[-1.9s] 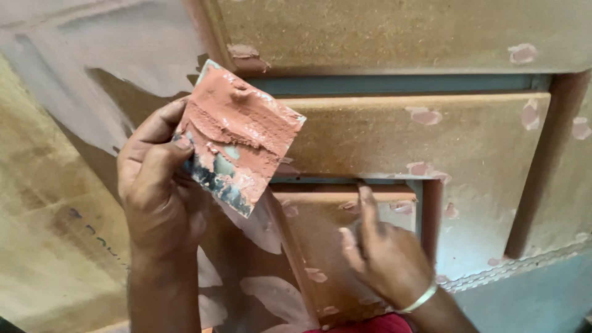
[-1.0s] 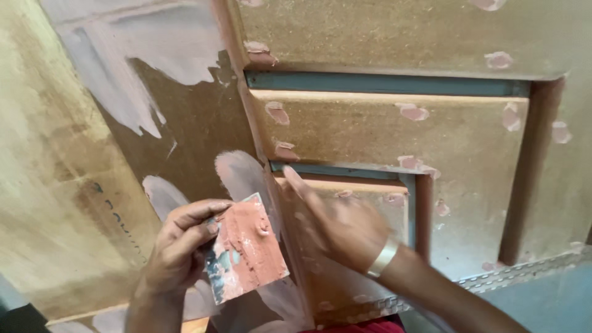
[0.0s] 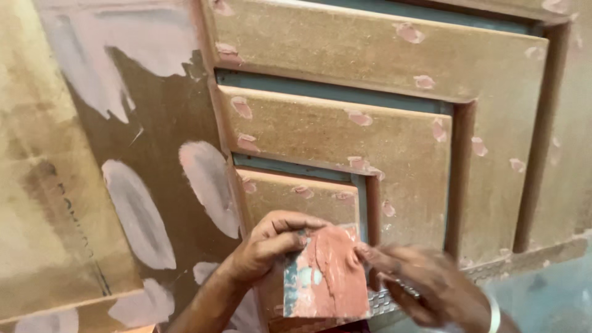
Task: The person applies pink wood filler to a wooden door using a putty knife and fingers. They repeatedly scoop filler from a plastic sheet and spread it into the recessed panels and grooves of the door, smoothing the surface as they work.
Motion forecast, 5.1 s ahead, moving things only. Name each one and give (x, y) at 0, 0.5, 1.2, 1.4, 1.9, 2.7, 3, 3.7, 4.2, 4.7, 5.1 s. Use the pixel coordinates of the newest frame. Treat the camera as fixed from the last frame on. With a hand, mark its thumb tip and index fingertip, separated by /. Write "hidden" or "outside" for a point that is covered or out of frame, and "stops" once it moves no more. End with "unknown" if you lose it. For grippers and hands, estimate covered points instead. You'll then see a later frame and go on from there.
flat metal scraper with pink filler: (326, 273) (349, 231) (334, 116) (316, 109) (240, 86) (190, 84) (167, 104) (210, 212) (286, 225) (401, 223) (427, 213)
left hand: (301, 238)/(325, 223) (325, 206)/(348, 192) (296, 100)/(308, 80) (280, 88)/(288, 69) (206, 63)/(216, 43) (149, 73)/(158, 42) (127, 97)/(134, 69) (176, 197)/(191, 172) (256, 206)/(267, 189) (374, 196)/(387, 184) (408, 189)/(419, 180)
right hand: (382, 280)/(359, 238) (390, 244)/(355, 206) (386, 153)/(408, 110) (412, 145)/(424, 102) (294, 148)/(323, 113) (262, 133)/(276, 85) (227, 144)/(252, 103) (267, 134)/(246, 82) (366, 137)/(354, 96) (469, 170)/(460, 130) (473, 258)/(458, 220)

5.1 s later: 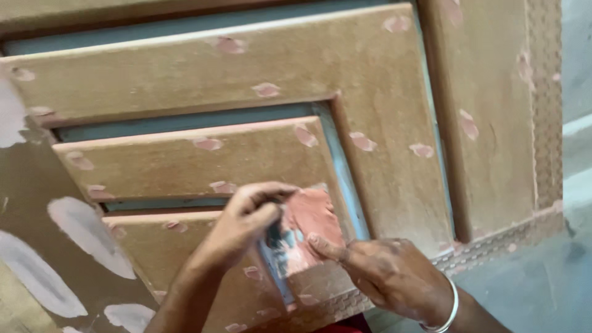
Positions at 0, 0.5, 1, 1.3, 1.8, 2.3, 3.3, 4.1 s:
flat metal scraper with pink filler: (303, 231) (296, 219) (265, 206) (179, 207) (260, 268) (274, 260) (273, 292) (287, 286)
left hand: (278, 209)/(296, 195) (265, 202)/(283, 181) (240, 186)/(254, 167) (174, 188)/(188, 170) (242, 229)/(256, 221) (254, 228)/(268, 217) (267, 250)/(278, 253) (274, 252)/(288, 247)
right hand: (351, 276)/(319, 239) (322, 259)/(362, 219) (310, 244)/(347, 219) (296, 175)/(335, 144) (358, 295)/(349, 265) (333, 296)/(368, 256) (365, 299)/(364, 265) (363, 277)/(368, 241)

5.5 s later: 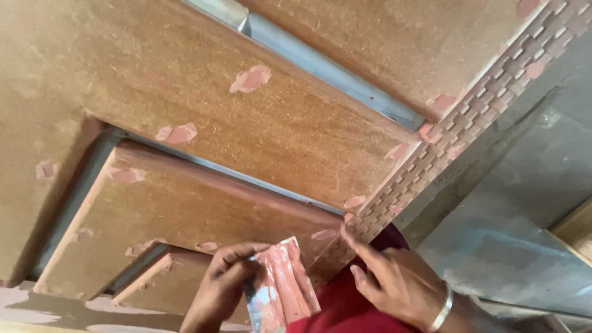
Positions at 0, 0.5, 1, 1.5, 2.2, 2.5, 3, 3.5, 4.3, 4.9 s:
flat metal scraper with pink filler: (279, 287) (253, 267) (174, 296) (205, 301) (209, 302) (156, 292) (100, 314) (122, 297) (123, 328) (129, 326)
left hand: (256, 262)/(272, 251) (219, 251)/(232, 234) (139, 298)/(155, 265) (167, 294)/(183, 265) (179, 298)/(189, 275) (133, 300)/(131, 276) (103, 317)/(85, 302) (135, 297)/(116, 287) (135, 318)/(111, 315) (142, 311)/(121, 307)
right hand: (356, 268)/(342, 213) (342, 290)/(308, 260) (192, 240)/(227, 168) (192, 272)/(127, 269) outside/(188, 313) outside (11, 294)/(21, 296) outside/(29, 256) outside/(2, 272) (0, 274)/(28, 271)

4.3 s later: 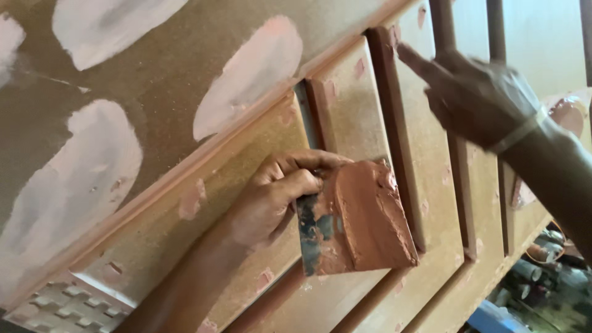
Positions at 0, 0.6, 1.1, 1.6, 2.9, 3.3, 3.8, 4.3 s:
flat metal scraper with pink filler: (356, 218) (362, 237) (379, 239) (342, 229) (351, 266) (342, 285) (354, 292) outside
left hand: (314, 184)/(344, 171) (323, 205)/(347, 194) (347, 208)/(369, 200) (301, 199)/(332, 185) (319, 241)/(345, 227) (315, 262)/(338, 247) (331, 271)/(350, 261) (359, 315)/(377, 314)
right hand: (433, 86)/(405, 54) (414, 75)/(383, 60) (424, 206)/(399, 172) (444, 88)/(393, 93) (430, 176)/(403, 163) (440, 232)/(402, 217) (443, 226)/(409, 205) outside

